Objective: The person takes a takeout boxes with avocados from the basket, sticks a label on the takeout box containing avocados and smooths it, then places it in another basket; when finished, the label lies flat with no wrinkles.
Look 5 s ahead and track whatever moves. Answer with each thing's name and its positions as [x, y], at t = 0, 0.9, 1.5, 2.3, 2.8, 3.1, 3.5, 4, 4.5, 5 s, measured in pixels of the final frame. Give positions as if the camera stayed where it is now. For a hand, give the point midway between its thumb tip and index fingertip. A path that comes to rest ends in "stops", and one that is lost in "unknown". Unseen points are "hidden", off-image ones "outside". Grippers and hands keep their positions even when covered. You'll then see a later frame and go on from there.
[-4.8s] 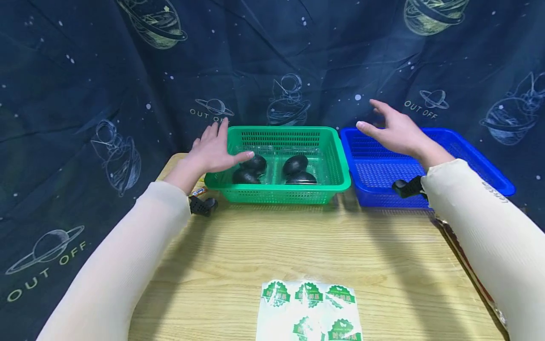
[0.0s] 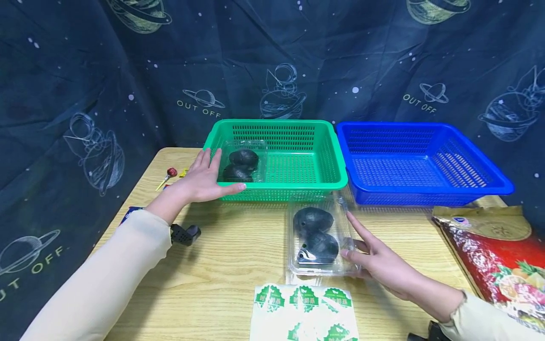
left hand: [224, 166] [290, 236] [283, 225] [276, 218] [273, 216] [262, 238] [280, 312] [281, 316] [265, 289] [266, 294]
right hand: [336, 228] [330, 205] [337, 211] [334, 214] [332, 213] [335, 223] [299, 297] [293, 293] stops

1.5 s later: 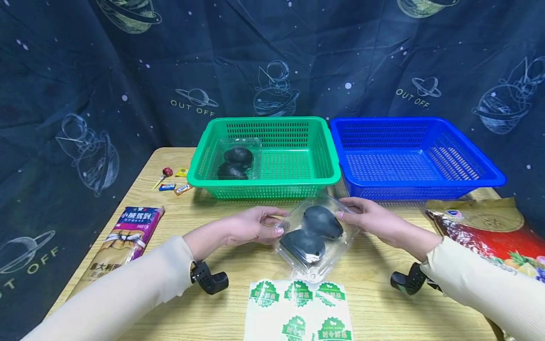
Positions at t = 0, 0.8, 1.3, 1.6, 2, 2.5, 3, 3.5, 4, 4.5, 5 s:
clear plastic box of avocados: [313, 237] [306, 228] stops
left hand: [277, 222] [270, 215] [267, 213] [255, 235] [274, 308] [275, 312] [259, 285] [260, 290] [266, 289] [279, 288] [281, 288]
right hand: [330, 207] [327, 210] [325, 209] [327, 218] [292, 293] [287, 289] stops

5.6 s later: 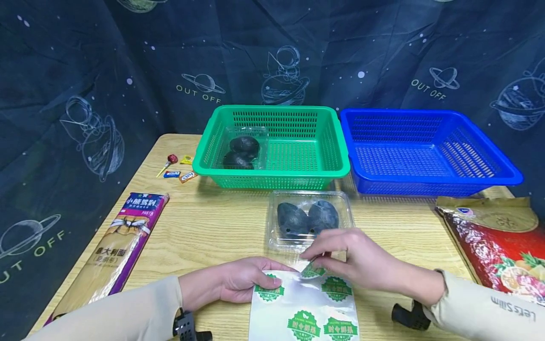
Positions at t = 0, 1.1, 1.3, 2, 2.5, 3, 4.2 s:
round green label: [313, 270] [308, 213] stops
left hand: [285, 279] [249, 254] [250, 258] [279, 217] [286, 218] stops
right hand: [300, 261] [289, 207] [289, 208] [302, 218] [298, 230] [289, 229] [302, 241]

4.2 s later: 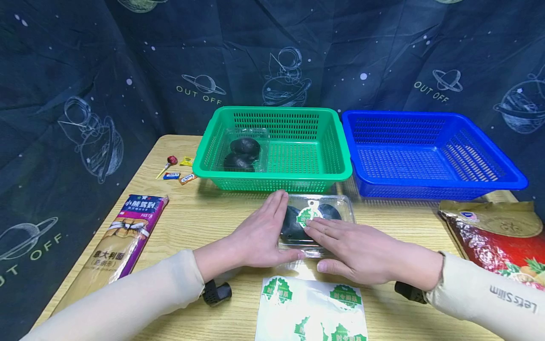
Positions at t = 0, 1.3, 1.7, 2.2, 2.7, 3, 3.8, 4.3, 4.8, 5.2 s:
right hand: [304, 245] [292, 233] [306, 235] [313, 235] [288, 245] [283, 239] [305, 229] unknown

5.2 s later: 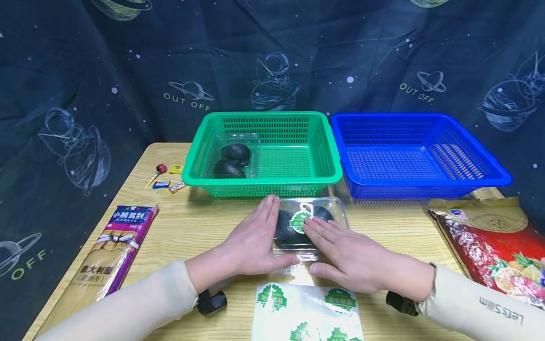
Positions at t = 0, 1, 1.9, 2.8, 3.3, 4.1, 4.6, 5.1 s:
right hand: [298, 245] [281, 240] [284, 237] [287, 236] [278, 242] [302, 243] [286, 247] [274, 238]

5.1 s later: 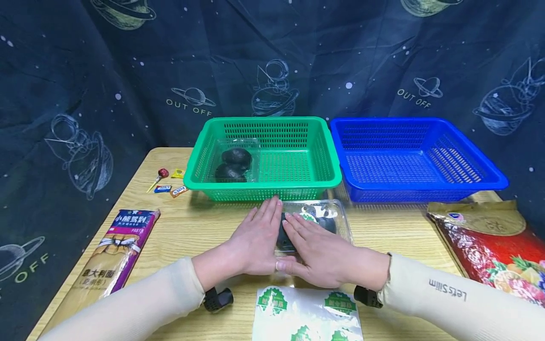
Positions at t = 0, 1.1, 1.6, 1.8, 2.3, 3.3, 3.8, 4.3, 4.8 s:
clear plastic box of avocados: [306, 230] [306, 230] [306, 230] [308, 231] [312, 234] [326, 239] [330, 241] stops
round green label: [306, 219] [306, 219] [306, 219] [307, 225] [316, 230] [330, 234] stops
left hand: [282, 229] [283, 228] [283, 228] [282, 227] [280, 220] [295, 235] [304, 236] stops
right hand: [275, 241] [277, 245] [319, 222] [332, 220] [338, 219] [351, 226] [347, 218] [347, 222] [347, 228]

